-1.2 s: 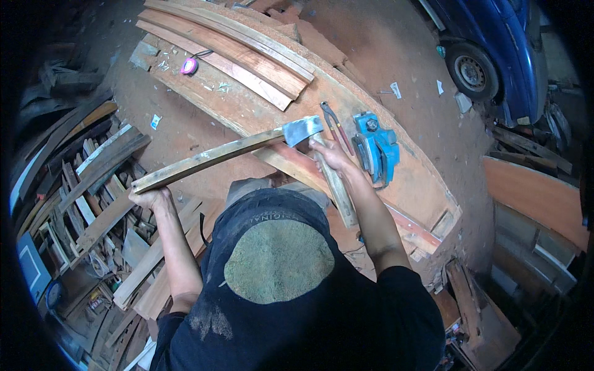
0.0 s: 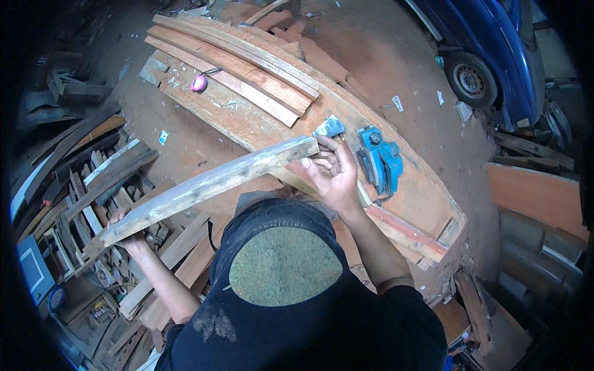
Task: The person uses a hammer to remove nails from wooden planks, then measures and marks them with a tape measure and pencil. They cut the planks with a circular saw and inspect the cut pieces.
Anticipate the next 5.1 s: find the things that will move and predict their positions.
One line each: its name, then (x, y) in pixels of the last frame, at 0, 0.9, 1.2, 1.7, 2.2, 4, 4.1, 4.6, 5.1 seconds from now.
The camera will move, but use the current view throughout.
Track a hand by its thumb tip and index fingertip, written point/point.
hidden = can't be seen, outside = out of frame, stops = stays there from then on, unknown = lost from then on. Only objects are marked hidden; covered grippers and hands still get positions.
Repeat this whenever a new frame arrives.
weathered wooden plank: (202, 188) (204, 197) (204, 197) (200, 199) (201, 264) (207, 324) (202, 327) stops
left hand: (108, 225)/(112, 226) (95, 235)/(100, 238) (96, 235)/(101, 239) (100, 229)/(107, 233) (124, 283)/(132, 282) (205, 322)/(210, 320) (202, 311)/(207, 306) (198, 291)/(205, 283) (168, 317)/(170, 313)
right hand: (304, 163)/(317, 138) (307, 169)/(313, 164) (310, 164)/(311, 159) (312, 160)/(316, 157) (329, 171)/(330, 161) (272, 241)/(269, 240) (260, 248)/(257, 246) (202, 293)/(198, 291) (184, 306)/(180, 307)

